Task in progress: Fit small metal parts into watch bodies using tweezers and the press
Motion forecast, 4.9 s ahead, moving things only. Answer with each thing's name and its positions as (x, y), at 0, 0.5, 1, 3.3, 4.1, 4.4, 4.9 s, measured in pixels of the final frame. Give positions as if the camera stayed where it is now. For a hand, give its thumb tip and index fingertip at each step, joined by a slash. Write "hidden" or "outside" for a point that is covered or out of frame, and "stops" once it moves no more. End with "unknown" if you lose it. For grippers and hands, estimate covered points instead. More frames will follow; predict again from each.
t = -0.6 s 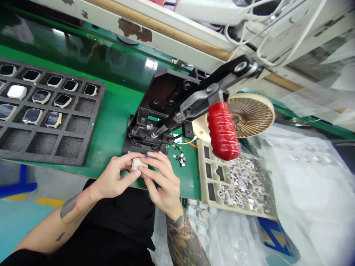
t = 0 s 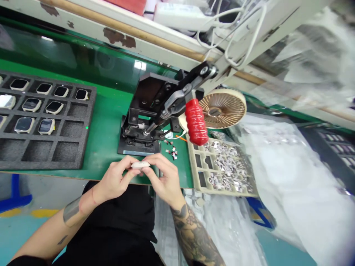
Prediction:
red press lever handle: (196, 122) (288, 83) (194, 122) stops
black tweezers: (160, 161) (160, 161) (160, 161) (160, 161) (171, 159) (157, 173) (160, 176)
cream watch body: (140, 166) (125, 148) (126, 151) (140, 127) stops
cream watch body: (143, 123) (140, 132) (138, 138) (70, 134) stops
cream watch body: (82, 95) (82, 95) (82, 95) hidden (134, 154) (145, 157) (146, 158)
cream watch back cover: (140, 164) (126, 147) (125, 151) hidden hidden hidden hidden
left hand: (138, 168)/(140, 166) (133, 154)/(126, 140) (127, 157)/(127, 146) unknown
right hand: (148, 163)/(148, 160) (259, 98)/(254, 52) (144, 146)/(135, 137) (182, 154)/(182, 145) (169, 173)/(169, 168) (145, 165)/(148, 156) (147, 167)/(149, 161)

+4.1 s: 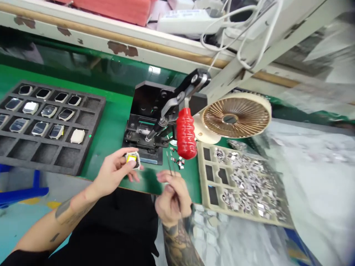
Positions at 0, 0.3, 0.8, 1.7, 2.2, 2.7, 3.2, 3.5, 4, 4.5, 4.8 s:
black tweezers: (171, 168) (155, 182) (159, 185) (162, 175) (181, 185) (163, 183) (167, 178) (166, 181) (164, 173) (167, 178) (172, 180)
cream watch body: (132, 160) (144, 164) (145, 165) (143, 165) (139, 163) (140, 165) (141, 166) (140, 165) (140, 166) (138, 163) (138, 162)
left hand: (138, 161)/(138, 152) (142, 164)/(148, 155) (145, 167)/(149, 156) (146, 168)/(147, 158) (143, 163)/(143, 155) (146, 167)/(145, 159) (145, 168)/(145, 159) (145, 168)/(145, 159) (145, 168)/(144, 159) (138, 162)/(141, 152) (131, 157)/(140, 151)
right hand: (168, 183)/(167, 178) (145, 172)/(147, 163) (147, 174)/(148, 168) (145, 171)/(157, 158) (180, 187)/(177, 175) (154, 179)/(153, 173) (157, 176)/(155, 171) (159, 177)/(157, 173) (158, 173)/(155, 169) (161, 175)/(159, 170) (168, 178)/(165, 173)

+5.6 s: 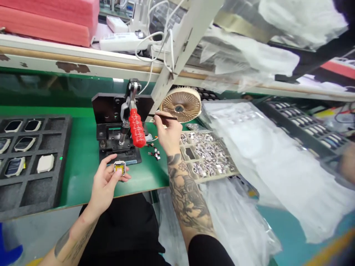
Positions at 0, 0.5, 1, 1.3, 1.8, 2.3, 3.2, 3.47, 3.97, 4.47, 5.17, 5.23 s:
black tweezers: (165, 116) (143, 164) stops
cream watch body: (119, 168) (120, 171) (121, 174) (120, 174) (129, 175) (126, 178) (124, 180) (125, 183) (122, 178) (119, 174) (123, 175) (119, 175)
cream watch back cover: hidden hidden hidden hidden hidden hidden hidden hidden hidden hidden (195, 196) (174, 188)
left hand: (122, 168)/(116, 157) (125, 173)/(118, 164) (125, 176)/(119, 168) (125, 177)/(122, 169) (130, 177)/(131, 177) (129, 178)/(130, 180) (126, 177)/(127, 184) (127, 182)/(128, 187) unknown
right hand: (161, 120)/(158, 118) (151, 175)/(151, 162) (202, 170)/(195, 167) (209, 165)/(202, 164) (138, 171)/(134, 174) (131, 171)/(129, 175) (126, 189)/(122, 173) (125, 191)/(121, 177) (197, 193)/(195, 188) (208, 190)/(213, 191) (209, 201)/(204, 200) (184, 191)/(181, 191)

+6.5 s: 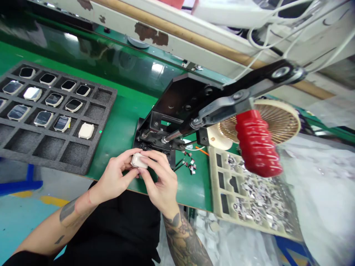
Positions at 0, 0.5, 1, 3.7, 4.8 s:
red press lever handle: (258, 143) (258, 143) (258, 143) hidden (237, 141)
black tweezers: (179, 165) (179, 165) (179, 165) (179, 165) (224, 191)
cream watch body: (139, 162) (142, 168) (135, 154) hidden hidden
cream watch back cover: (139, 160) (142, 165) (135, 153) hidden hidden
left hand: (141, 169)/(143, 152) (139, 169)/(147, 157) (136, 158)/(137, 144) (93, 109)/(95, 107) unknown
right hand: (143, 167)/(140, 159) (147, 169)/(145, 165) (207, 173)/(204, 145) (247, 124)/(275, 106) (223, 194)/(231, 192)

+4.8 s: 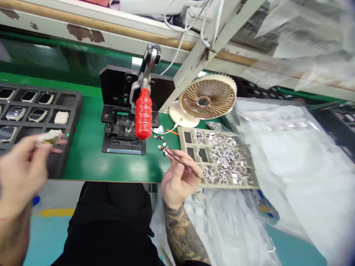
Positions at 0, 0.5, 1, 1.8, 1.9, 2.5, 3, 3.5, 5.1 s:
black tweezers: (180, 160) (149, 166) (147, 159) (154, 164) (172, 167) (153, 149) (149, 155) stops
cream watch body: hidden (123, 154) (124, 156) (120, 149) (117, 150) (118, 154) (118, 154) (129, 161) hidden
right hand: (178, 163)/(182, 160) (141, 162)/(142, 159) (141, 158)/(141, 156) (155, 162)/(153, 161) (178, 164)/(174, 164) (153, 158)/(151, 151) (216, 153)/(214, 149) (205, 159)/(205, 153) (202, 196)/(207, 191)

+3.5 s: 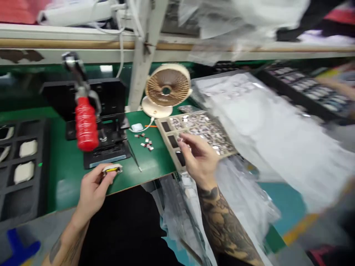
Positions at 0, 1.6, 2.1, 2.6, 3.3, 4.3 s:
red press lever handle: (87, 125) (87, 125) (87, 125) (87, 125) (87, 125) (151, 71)
cream watch body: (112, 170) hidden (95, 167) (100, 170) (94, 169) (83, 166)
cream watch back cover: hidden hidden (199, 181) (168, 163) (94, 167) (83, 165)
right hand: (179, 142)/(177, 137) (196, 177)/(199, 170) (197, 177)/(199, 176) (170, 168)/(170, 161) (103, 170)/(95, 159) unknown

